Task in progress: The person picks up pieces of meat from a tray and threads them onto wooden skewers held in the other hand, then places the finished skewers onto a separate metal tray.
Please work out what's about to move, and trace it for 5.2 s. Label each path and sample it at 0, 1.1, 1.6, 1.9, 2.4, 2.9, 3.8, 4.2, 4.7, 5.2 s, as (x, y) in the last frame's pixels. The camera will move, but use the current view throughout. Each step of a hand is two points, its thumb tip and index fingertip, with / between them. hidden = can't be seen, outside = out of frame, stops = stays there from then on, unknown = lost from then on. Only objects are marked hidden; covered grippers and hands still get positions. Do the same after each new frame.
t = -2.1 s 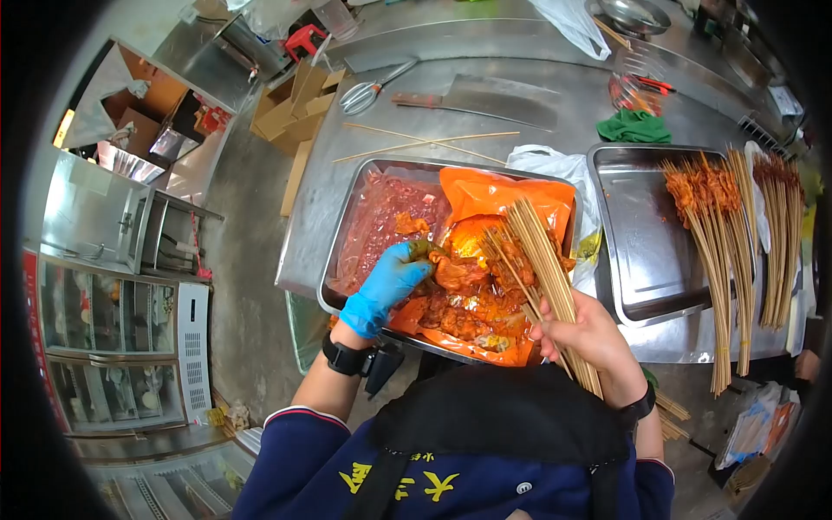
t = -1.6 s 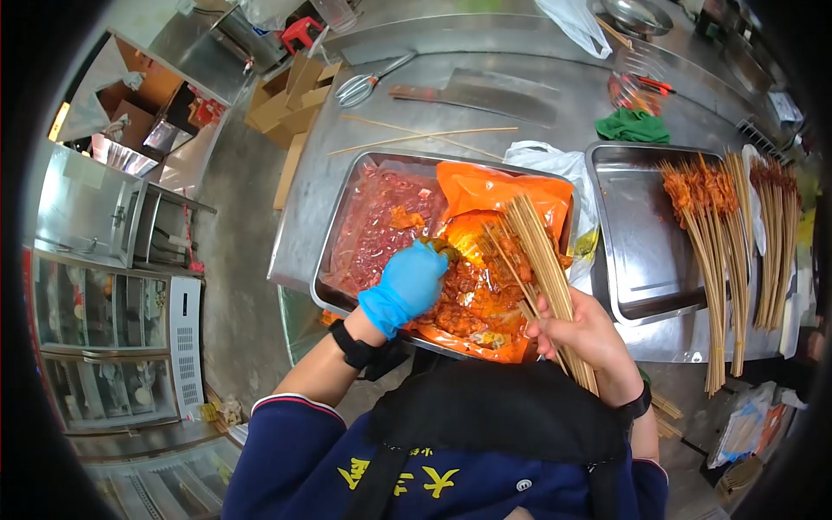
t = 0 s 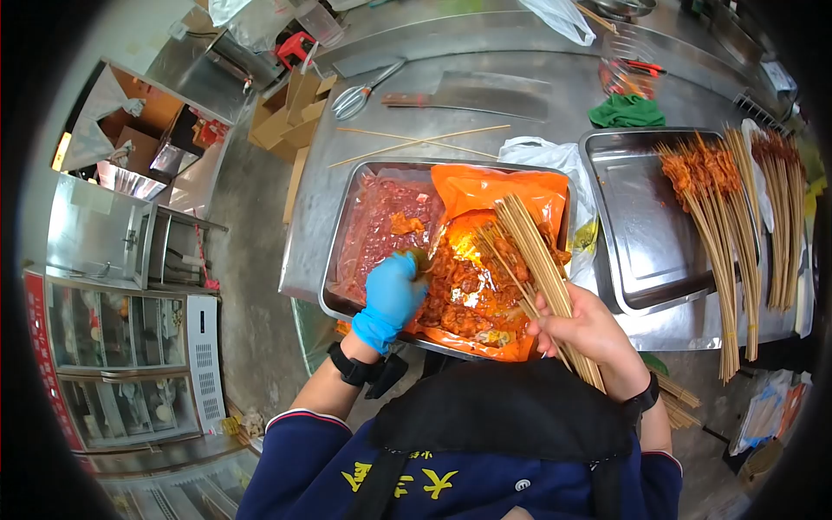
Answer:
marinated meat piece: (435, 266) (442, 243) (458, 238) (459, 238) (461, 239) (451, 234) (454, 224) (440, 224) (427, 214) (425, 217)
left hand: (423, 277)/(424, 265) (419, 238)/(420, 219) (435, 220)/(446, 207) (451, 239)/(453, 217) (448, 224)/(456, 211) (434, 221)/(447, 214) (462, 245)/(472, 218) (423, 220)/(445, 205) (433, 220)/(444, 201) (421, 219)/(437, 202)

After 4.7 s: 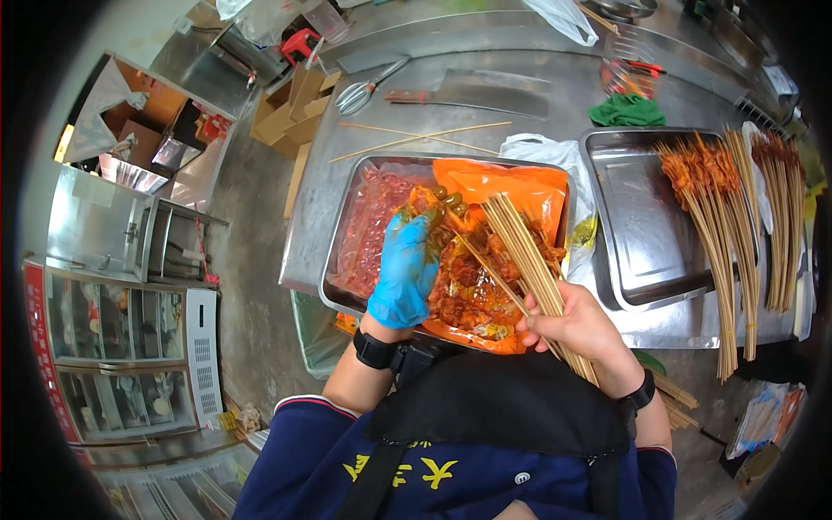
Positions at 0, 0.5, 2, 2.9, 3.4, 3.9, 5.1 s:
bundle of wooden skewers: (541, 279) (539, 279) (540, 276) (545, 273) (555, 268) (534, 272) (536, 272)
marinated meat piece: (428, 205) (427, 207) (467, 231) (510, 271) (511, 248) hidden hidden
left hand: (434, 210)/(445, 193) (423, 210)/(438, 193) (442, 213)/(465, 204) (495, 267)/(508, 249) (491, 226)/(496, 200) (478, 238)/(491, 230) (450, 315)/(441, 297)

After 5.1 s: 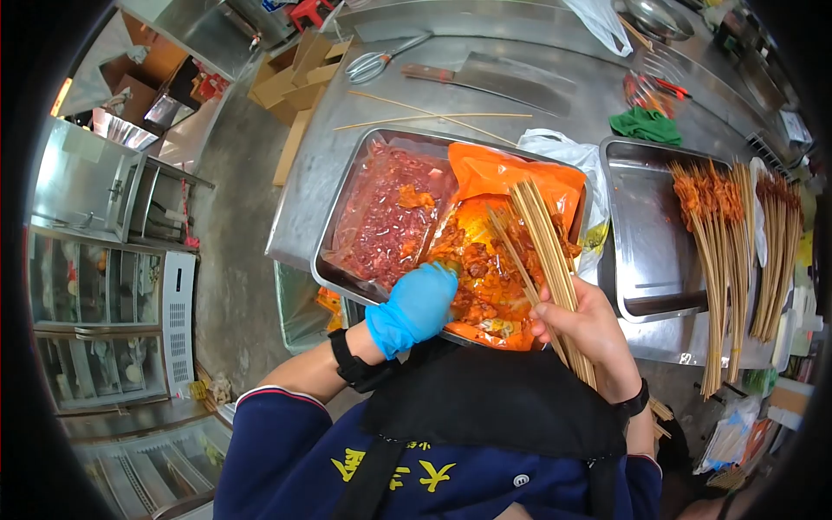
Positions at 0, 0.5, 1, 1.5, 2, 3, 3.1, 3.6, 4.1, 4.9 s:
marinated meat piece: hidden hidden hidden (465, 259) (449, 247) (454, 186) (454, 186) (446, 193) (443, 192) (461, 207)
left hand: (452, 305)/(444, 286) (429, 247)/(439, 232) (458, 288)/(466, 272) (454, 272)/(470, 258) (450, 252)/(451, 245) (450, 193)/(466, 180) (449, 194)/(464, 182) (443, 201)/(452, 184) (437, 194)/(444, 173) (467, 220)/(467, 198)

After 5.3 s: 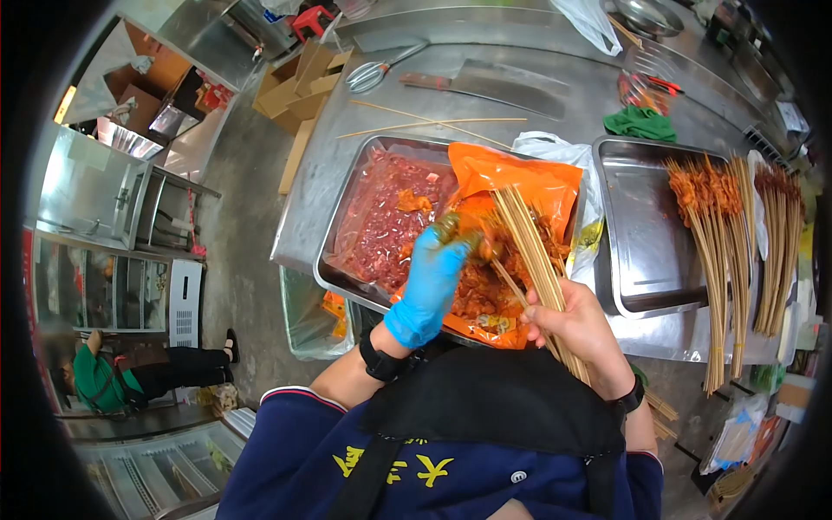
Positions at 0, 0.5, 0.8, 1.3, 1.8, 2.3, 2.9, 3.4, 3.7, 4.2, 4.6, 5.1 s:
marinated meat piece: (471, 235) (475, 227) (485, 230) (488, 224) (524, 272) (520, 253) hidden hidden hidden hidden hidden hidden
marinated meat piece: hidden hidden hidden hidden hidden hidden hidden hidden hidden hidden (464, 256) (449, 230)
left hand: (471, 240)/(476, 221) (460, 210)/(468, 197) (466, 222)/(485, 218) (469, 217)/(476, 198) (510, 263)/(524, 245) (499, 238)/(507, 212) (480, 224)/(490, 214) (490, 232)/(508, 226) (481, 233)/(495, 227) (429, 244)/(434, 231) (453, 273)/(462, 265) (435, 229)/(446, 221)
right hand: (532, 312)/(529, 302) (532, 315)/(530, 303) (533, 314)/(531, 302) (535, 309)/(533, 297) (539, 302)/(540, 291) (551, 297)/(552, 288) (539, 298)/(528, 291) (527, 307)/(519, 295) (534, 297)/(527, 288) (536, 304)/(534, 293) stops

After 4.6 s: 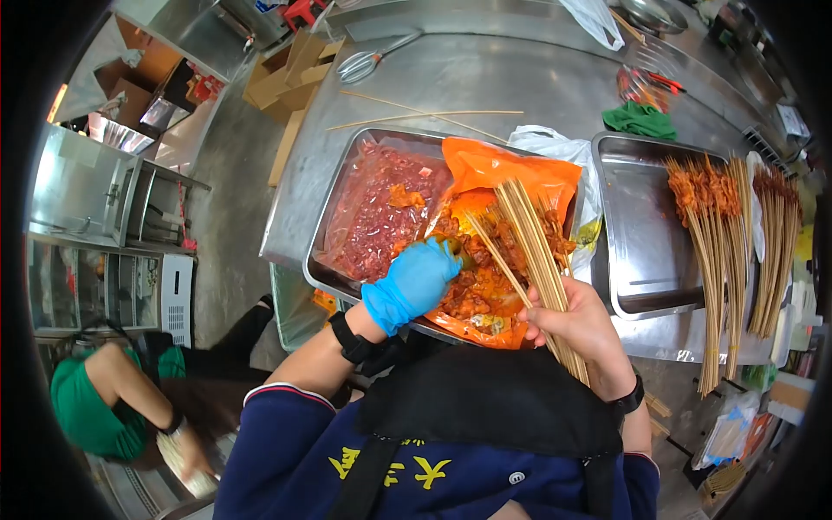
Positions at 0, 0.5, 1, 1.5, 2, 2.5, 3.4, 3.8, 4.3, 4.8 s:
marinated meat piece: (458, 255) (442, 229) (440, 193) (437, 194) (480, 233) (464, 230) (466, 230) (481, 233) (500, 252) (502, 253)
left hand: (446, 272)/(456, 263) (428, 227)/(439, 219) (435, 198)/(443, 182) (430, 206)/(438, 184) (473, 242)/(480, 221) (448, 217)/(457, 194) (436, 206)/(454, 199) (458, 225)/(462, 206) (485, 241)/(492, 218) (491, 251)/(503, 226)

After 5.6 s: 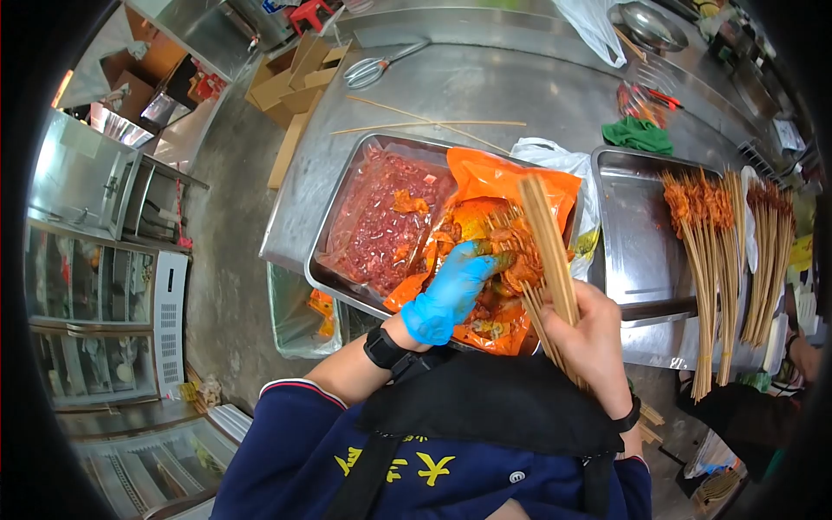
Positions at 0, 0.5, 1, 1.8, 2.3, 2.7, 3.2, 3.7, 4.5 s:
bundle of wooden skewers: (556, 270) (547, 276) (535, 280) (547, 277) stops
marinated meat piece: hidden hidden hidden hidden hidden hidden (445, 260) (450, 264) (459, 239)
left hand: (507, 257)/(519, 245) (489, 245)/(498, 238) (486, 257)/(501, 247) (487, 260)/(503, 248) (429, 263)/(437, 252) (456, 291)/(453, 277) (444, 265)/(441, 261) (442, 286)/(448, 266) (442, 232)/(453, 220)
right hand: (555, 307)/(553, 294) (540, 310)/(529, 302) (528, 315)/(520, 306) (537, 306)/(532, 300) (537, 318)/(537, 309) stops

